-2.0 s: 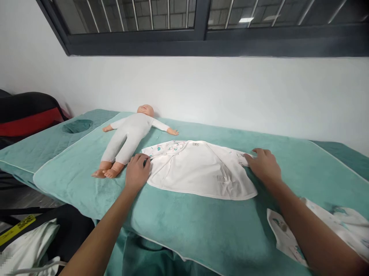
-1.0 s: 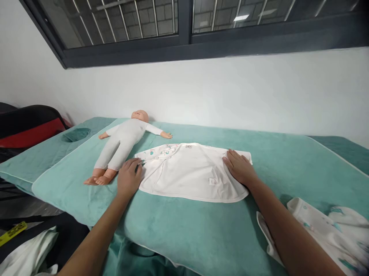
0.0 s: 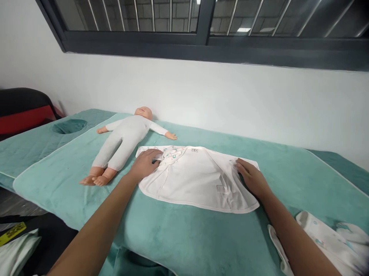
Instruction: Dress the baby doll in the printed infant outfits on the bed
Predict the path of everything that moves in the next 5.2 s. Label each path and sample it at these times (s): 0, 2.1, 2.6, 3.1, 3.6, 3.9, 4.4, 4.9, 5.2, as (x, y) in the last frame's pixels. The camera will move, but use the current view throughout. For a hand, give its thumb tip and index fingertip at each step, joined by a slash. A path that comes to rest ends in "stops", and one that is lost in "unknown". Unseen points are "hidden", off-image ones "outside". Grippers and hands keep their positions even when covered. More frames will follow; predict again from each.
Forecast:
baby doll with white cloth body: (128, 132) (132, 126) (176, 138) (209, 173) (207, 169) (203, 170) (203, 171) (202, 172) (207, 170)
white printed baby shirt: (195, 178) (195, 178) (195, 178) (195, 178) (180, 180) (180, 183) (177, 183) (177, 185) (176, 181)
left hand: (157, 161)/(163, 155) (121, 126)/(130, 133) (162, 139)/(169, 139) (194, 171)/(198, 175) (183, 176)/(187, 168) (176, 161)/(179, 154) (165, 149)/(164, 150) (181, 148)/(181, 153) (176, 148)/(174, 156)

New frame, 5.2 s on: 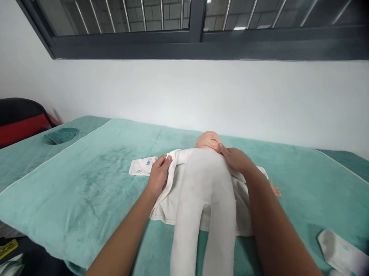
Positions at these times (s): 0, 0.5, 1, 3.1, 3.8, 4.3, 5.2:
baby doll with white cloth body: (207, 182) (195, 186) (201, 194) (185, 187) (186, 191) stops
white printed baby shirt: (174, 192) (172, 188) (190, 198) (270, 200) (205, 194) hidden hidden
white printed baby pants: (345, 255) (345, 255) (345, 255) (345, 255) (345, 255) (283, 240) (181, 215)
left hand: (171, 157)/(169, 167) (185, 145)/(184, 154) (185, 184)/(181, 182) (224, 162)/(226, 158) (194, 188)/(200, 187) (186, 223)/(196, 223) (116, 226)/(114, 217)
right hand: (217, 145)/(221, 159) (198, 150)/(198, 159) (217, 152)/(218, 163) (240, 167)/(229, 155) (215, 193)/(211, 195) unknown

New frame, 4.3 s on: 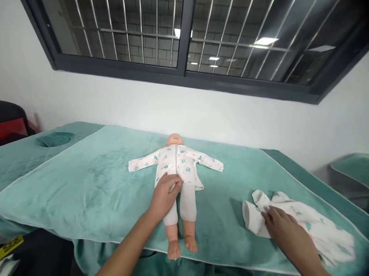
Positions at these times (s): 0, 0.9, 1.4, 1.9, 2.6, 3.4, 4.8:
white printed baby pants: (238, 203) (175, 191) (193, 202) (181, 184) (199, 170) (178, 217) (190, 220)
left hand: (179, 182)/(185, 183) (142, 180)/(139, 178) (203, 216)/(197, 189) (176, 172)/(183, 168) (204, 157)/(193, 149) (175, 154)/(180, 165) (187, 216)/(190, 202)

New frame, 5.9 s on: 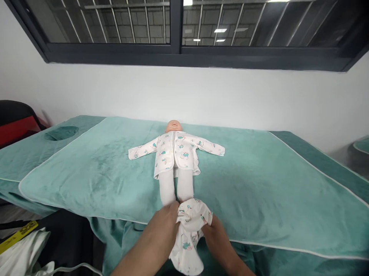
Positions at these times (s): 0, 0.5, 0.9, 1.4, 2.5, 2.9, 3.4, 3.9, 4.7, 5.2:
white printed baby pants: (189, 228) (184, 207) (182, 198) (181, 190) (171, 190) (175, 193) (180, 193) (177, 198) (176, 223) (171, 198)
left hand: (178, 219)/(186, 217) (184, 183)/(191, 178) (178, 171)/(184, 167) (180, 169)/(175, 173) (178, 151)/(174, 158) (178, 169)/(180, 169) (176, 173)/(178, 168) (173, 180)/(173, 177) (163, 211)/(163, 203) (156, 172)/(152, 180)
right hand: (194, 217)/(186, 210) (194, 191)/(193, 178) (194, 183)/(190, 171) (199, 173)/(198, 171) (173, 181)/(174, 181) (178, 166)/(172, 165) (177, 171)/(171, 168) (172, 182)/(170, 180) (170, 203)/(174, 198) (166, 190)/(164, 181)

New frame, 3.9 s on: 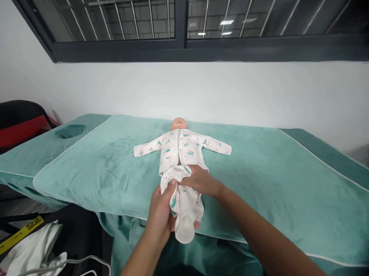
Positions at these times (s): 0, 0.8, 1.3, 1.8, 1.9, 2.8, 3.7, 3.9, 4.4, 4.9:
baby doll with white cloth body: (180, 159) (180, 159) (180, 159) (180, 159) (180, 159) (180, 159) (180, 159) (180, 159) (179, 154) (180, 150)
white printed baby pants: (182, 198) (181, 223) (176, 198) (175, 188) (175, 189) (175, 189) (178, 193) (178, 191) (178, 186) (180, 174)
left hand: (179, 180)/(178, 176) (168, 210)/(168, 202) (161, 171)/(157, 180) (158, 160)/(160, 161) (157, 157)/(159, 157) (141, 160)/(141, 157) (168, 176)/(165, 176) (172, 172)/(175, 170) (168, 154)/(168, 157) (172, 137)/(169, 142)
right hand: (177, 181)/(175, 180) (175, 203)/(179, 197) (171, 189)/(169, 180) (181, 165)/(182, 165) (186, 163)/(187, 159) (219, 165)/(220, 166) (199, 161)/(194, 156) (192, 157)/(187, 143) (191, 157)/(188, 144) (192, 140)/(190, 139)

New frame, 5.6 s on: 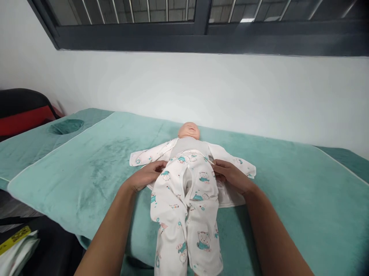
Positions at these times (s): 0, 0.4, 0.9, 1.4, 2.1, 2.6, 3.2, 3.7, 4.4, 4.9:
white printed baby pants: (187, 207) (186, 209) (186, 210) (186, 212) (186, 211) (184, 205) (185, 213) (184, 208) (186, 199) (188, 196)
left hand: (168, 177)/(173, 171) (167, 179)/(170, 172) (167, 167)/(165, 169) (166, 183)/(171, 174) (166, 180)/(166, 177) unknown
right hand: (209, 165)/(216, 172) (210, 174)/(211, 173) (209, 171)/(210, 174) (208, 181)/(206, 174) (206, 176)/(208, 174) (201, 172)/(206, 171) (210, 165)/(208, 162) (202, 155)/(199, 154) (198, 147)/(202, 149) (201, 140)/(203, 144)

